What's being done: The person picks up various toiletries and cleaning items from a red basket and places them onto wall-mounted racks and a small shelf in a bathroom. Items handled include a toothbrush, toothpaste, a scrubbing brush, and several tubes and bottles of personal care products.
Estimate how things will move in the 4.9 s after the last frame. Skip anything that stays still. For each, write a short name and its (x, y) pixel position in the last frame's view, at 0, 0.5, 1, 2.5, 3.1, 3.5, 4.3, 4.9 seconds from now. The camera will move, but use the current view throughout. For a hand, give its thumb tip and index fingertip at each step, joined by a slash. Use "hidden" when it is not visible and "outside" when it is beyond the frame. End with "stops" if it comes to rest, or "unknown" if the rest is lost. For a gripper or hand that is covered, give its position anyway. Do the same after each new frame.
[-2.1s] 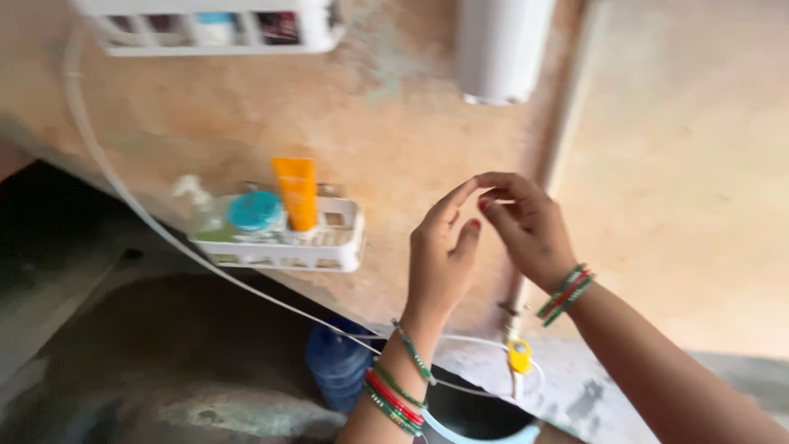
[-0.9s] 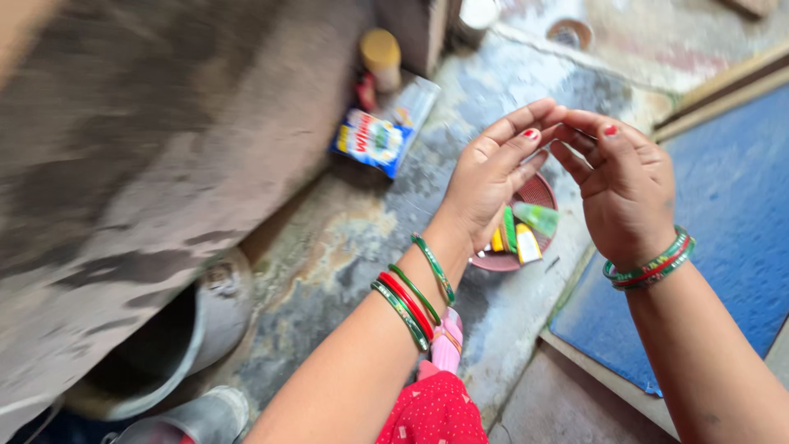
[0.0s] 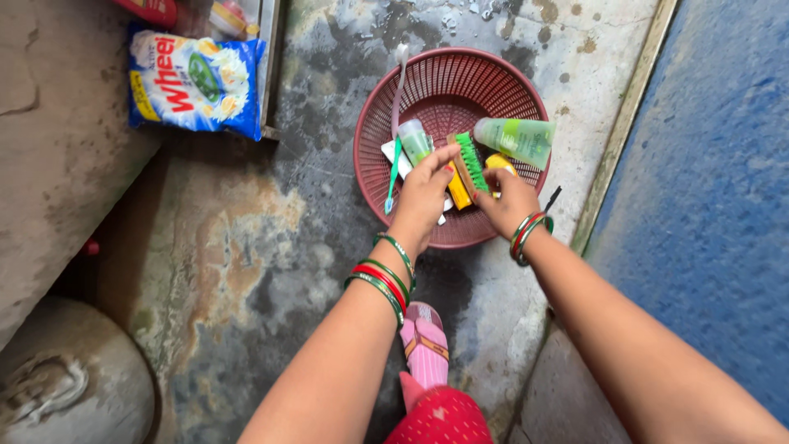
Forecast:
green-bristled wooden scrubbing brush: (467, 165) (461, 151) (466, 152) outside outside outside outside outside
pink toothbrush: (398, 95) (398, 95) (398, 95) hidden hidden hidden (365, 56) (373, 114)
left hand: (450, 168)/(460, 148) (450, 179)/(457, 163) (450, 181)/(449, 165) (196, 40)/(195, 27) (198, 44)/(203, 31) (211, 47)/(210, 33) (338, 69)/(341, 47) (358, 119)/(361, 98)
right hand: (476, 191)/(488, 170) (469, 199)/(480, 152) (466, 181)/(501, 140) outside outside (225, 15)/(239, 14) (375, 45)/(388, 9) (382, 117)/(389, 103)

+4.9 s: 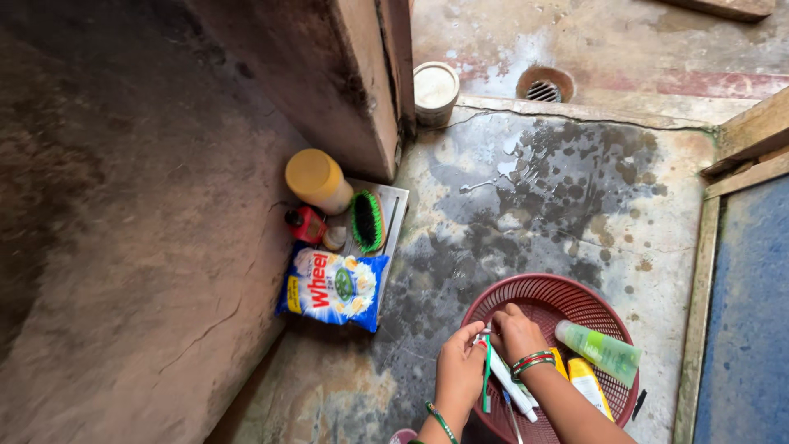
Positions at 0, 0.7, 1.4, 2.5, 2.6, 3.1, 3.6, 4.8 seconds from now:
left hand: (483, 343)/(484, 326) (608, 400)/(613, 313) unknown
right hand: (492, 335)/(498, 326) (682, 388)/(699, 353) unknown

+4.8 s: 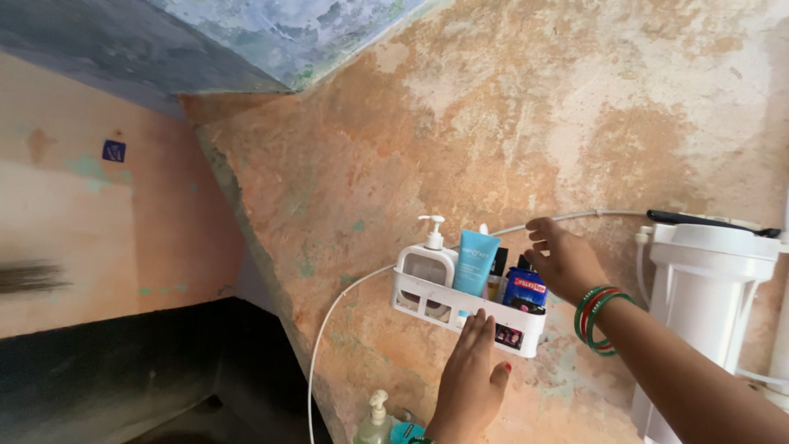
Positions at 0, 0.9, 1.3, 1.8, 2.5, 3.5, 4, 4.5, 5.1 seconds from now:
left hand: (506, 367)/(488, 317) (622, 353)/(626, 299) outside unknown
right hand: (530, 252)/(532, 228) (639, 324)/(632, 301) outside unknown

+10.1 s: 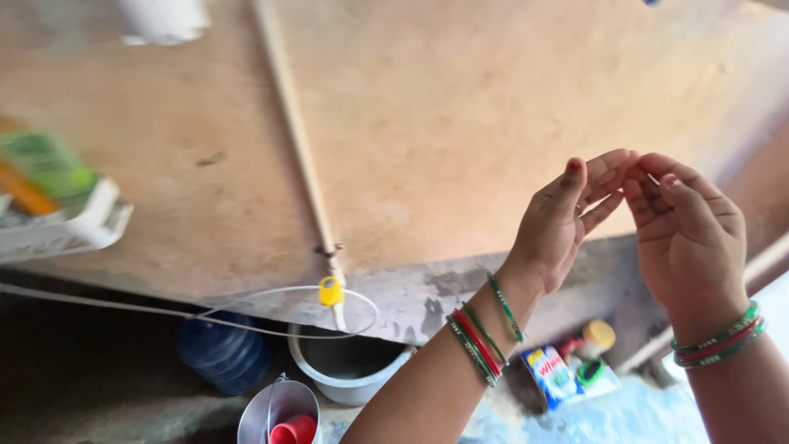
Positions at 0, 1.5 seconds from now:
left hand: (572, 158)/(623, 156) outside
right hand: (672, 181)/(652, 164) outside

